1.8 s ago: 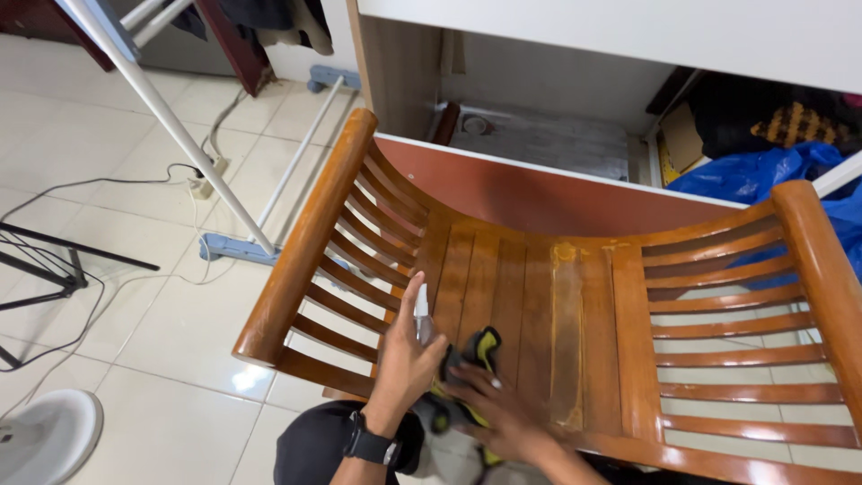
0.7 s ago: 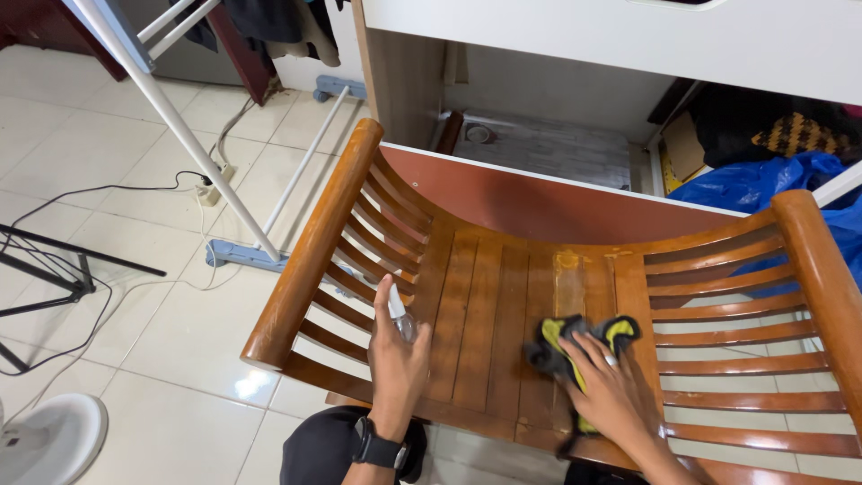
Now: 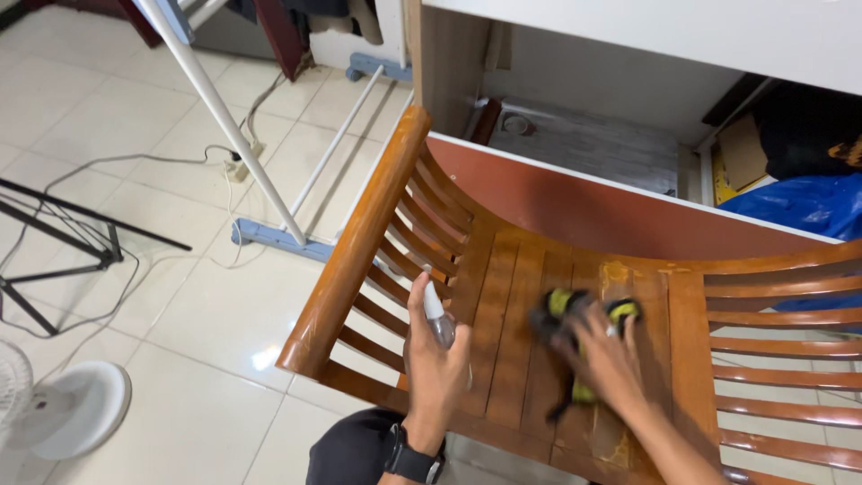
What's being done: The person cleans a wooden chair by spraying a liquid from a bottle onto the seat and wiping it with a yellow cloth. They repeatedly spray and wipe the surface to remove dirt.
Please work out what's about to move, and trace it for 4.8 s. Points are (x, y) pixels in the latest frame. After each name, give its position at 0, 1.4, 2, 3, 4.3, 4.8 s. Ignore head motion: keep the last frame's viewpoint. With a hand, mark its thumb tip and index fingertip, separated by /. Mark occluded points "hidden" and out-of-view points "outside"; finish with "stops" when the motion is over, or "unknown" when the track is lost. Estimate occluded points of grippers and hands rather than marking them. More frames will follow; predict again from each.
small clear spray bottle with white nozzle: (442, 326) (432, 322) (426, 318) (420, 338) (429, 331) (431, 334)
yellow and gray cleaning cloth: (582, 330) (531, 321) (466, 245) (500, 387) (476, 376) (629, 407)
left hand: (459, 327)/(421, 271) (448, 320)/(410, 271) (444, 314)/(403, 267) (436, 330)/(395, 283) (447, 324)/(402, 278) (447, 325)/(403, 279)
right hand: (551, 344)/(558, 313) (520, 329)/(517, 295) (461, 237)/(467, 217) (496, 419)/(487, 382) (439, 406)/(446, 365) (603, 433)/(606, 397)

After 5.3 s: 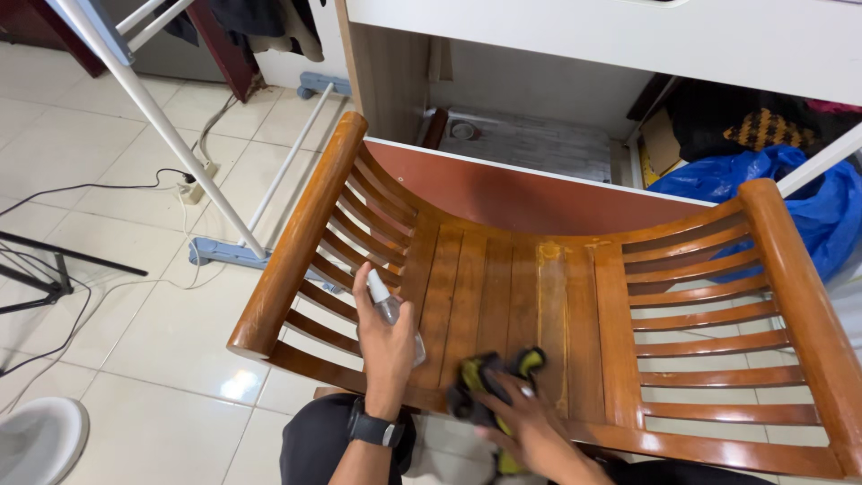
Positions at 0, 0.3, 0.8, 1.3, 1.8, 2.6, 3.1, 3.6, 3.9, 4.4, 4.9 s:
yellow and gray cleaning cloth: (496, 393) (645, 377) (499, 383) (656, 328) (647, 380) (686, 323) (571, 334) (623, 286) (571, 303) (682, 238) (588, 291)
left hand: (404, 306)/(366, 262) (400, 307)/(361, 266) (403, 306)/(365, 267) (406, 303)/(368, 262) (406, 306)/(370, 263) (411, 307)/(375, 263) (410, 302)/(373, 258) (414, 303)/(380, 260) (416, 302)/(380, 259) (420, 299)/(387, 255) (413, 301)/(376, 257)
right hand: (479, 437)/(476, 390) (606, 409)/(606, 366) (486, 407)/(491, 369) (618, 355)/(628, 312) (621, 433)/(615, 374) (653, 351)/(638, 311) (563, 360)/(553, 320) (594, 296)/(605, 269) (554, 321)/(556, 289) (645, 238)/(666, 207) (577, 301)/(573, 276)

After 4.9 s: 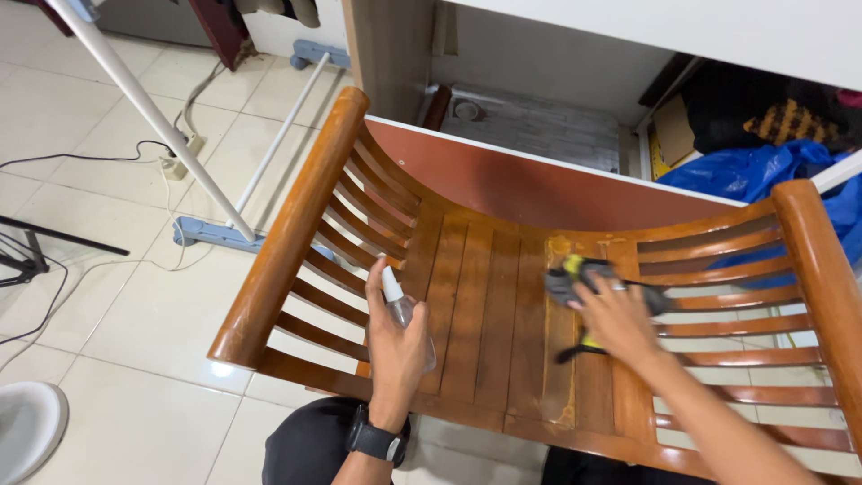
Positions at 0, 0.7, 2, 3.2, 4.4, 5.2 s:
small clear spray bottle with white nozzle: (403, 313) (396, 310) (396, 298) (385, 306) (400, 316) (383, 321)
yellow and gray cleaning cloth: (598, 295) (496, 315) (540, 241) (434, 273) (507, 344) (534, 361)
left hand: (418, 307)/(380, 258) (411, 304)/(373, 258) (411, 293)/(370, 248) (402, 295)/(359, 255) (416, 308)/(379, 259) (401, 311)/(355, 266)
right hand: (586, 305)/(583, 278) (480, 325)/(483, 297) (511, 239)/(524, 215) (413, 286)/(424, 250) (482, 360)/(485, 330) (499, 381)/(504, 347)

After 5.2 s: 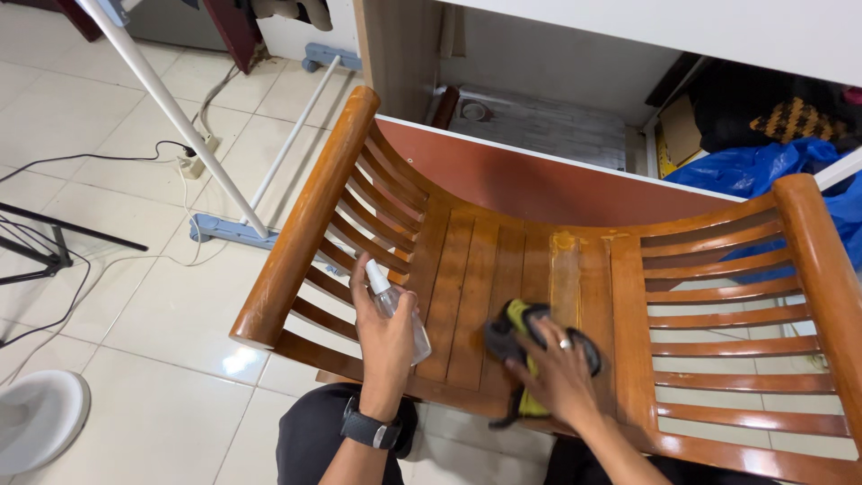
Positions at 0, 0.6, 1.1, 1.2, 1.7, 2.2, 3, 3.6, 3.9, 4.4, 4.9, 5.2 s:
small clear spray bottle with white nozzle: (392, 306) (391, 305) (399, 306) (406, 305) (403, 306) (417, 307) (427, 310) (413, 309) stops
yellow and gray cleaning cloth: (537, 350) (472, 394) (522, 336) (463, 336) (524, 395) (539, 342) (530, 338) (632, 354) (507, 355) (728, 360) (621, 406) (719, 353)
left hand: (409, 296)/(365, 254) (407, 295)/(365, 256) (416, 297)/(373, 256) (421, 296)/(378, 255) (418, 294)/(375, 257) (429, 295)/(388, 255) (439, 303)/(404, 259) (427, 299)/(389, 255) (426, 299)/(390, 257) (422, 295)/(384, 255) (419, 297)/(380, 258) (424, 295)/(385, 253)
right hand: (503, 369)/(509, 337) (451, 425)/(442, 383) (487, 336)/(500, 308) (435, 352)/(449, 309) (506, 427)/(495, 389) (505, 346)/(520, 320) (490, 350)/(511, 312) (589, 357)/(608, 328) (481, 369)/(496, 334) (678, 399)/(680, 346) (605, 461)/(587, 404) (673, 382)/(672, 334)

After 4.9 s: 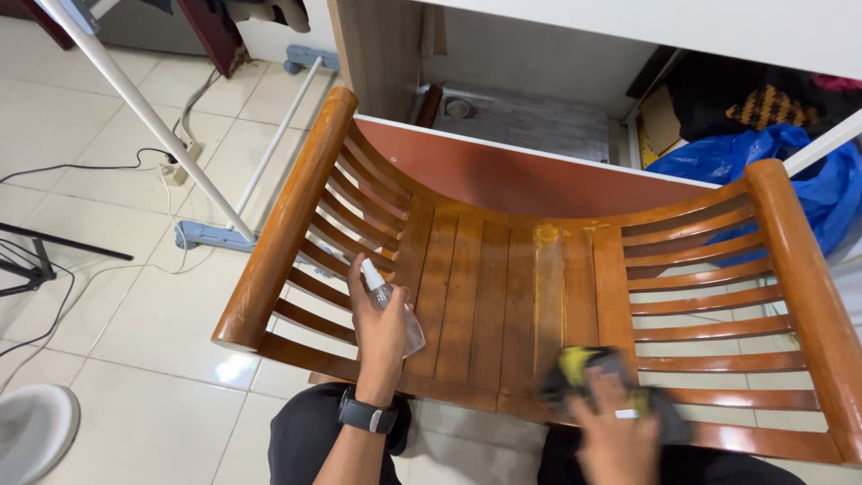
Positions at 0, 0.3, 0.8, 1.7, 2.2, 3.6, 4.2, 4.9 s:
yellow and gray cleaning cloth: (606, 392) (696, 335) (614, 393) (691, 389) (533, 367) (587, 316) (637, 357) (568, 395)
left hand: (401, 294)/(361, 257) (405, 292)/(366, 252) (396, 294)/(354, 258) (396, 298)/(353, 263) (399, 296)/(356, 261) (412, 296)/(375, 256) stops
right hand: (592, 446)/(573, 391) (654, 366)/(651, 319) (601, 442)/(575, 393) (664, 433)/(642, 379) (517, 378)/(520, 339) (569, 334)/(565, 294) (618, 385)/(596, 336) (573, 430)/(541, 380)

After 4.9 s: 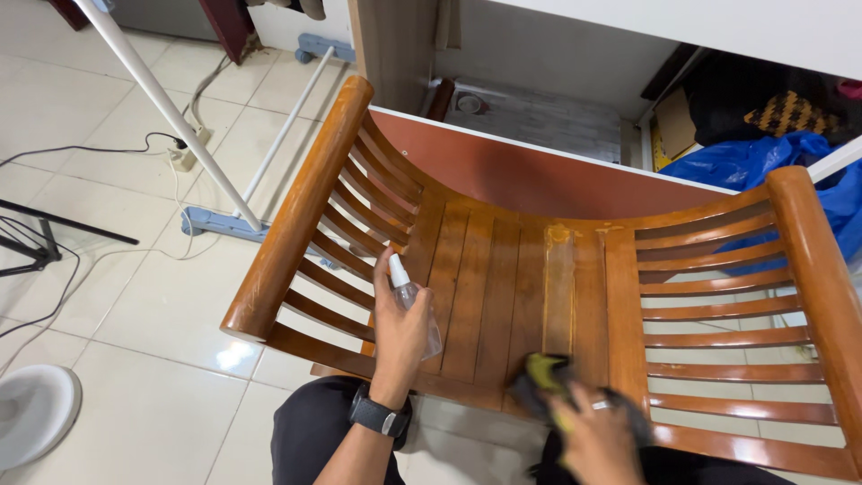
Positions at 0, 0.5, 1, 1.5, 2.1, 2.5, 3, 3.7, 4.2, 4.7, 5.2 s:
yellow and gray cleaning cloth: (571, 399) (510, 351) (635, 348) (549, 389) (526, 355) (638, 370) (484, 384) (483, 344) (613, 323) (503, 381) (536, 301)
right hand: (575, 434)/(545, 383) (503, 373)/(500, 327) (609, 369)/(603, 322) (553, 424)/(522, 370) (538, 382)/(510, 339) (620, 399)/(594, 348) (491, 406)/(466, 359) (468, 366)/(465, 324) (585, 346)/(583, 300) (508, 410)/(484, 363) (516, 315)/(514, 277)

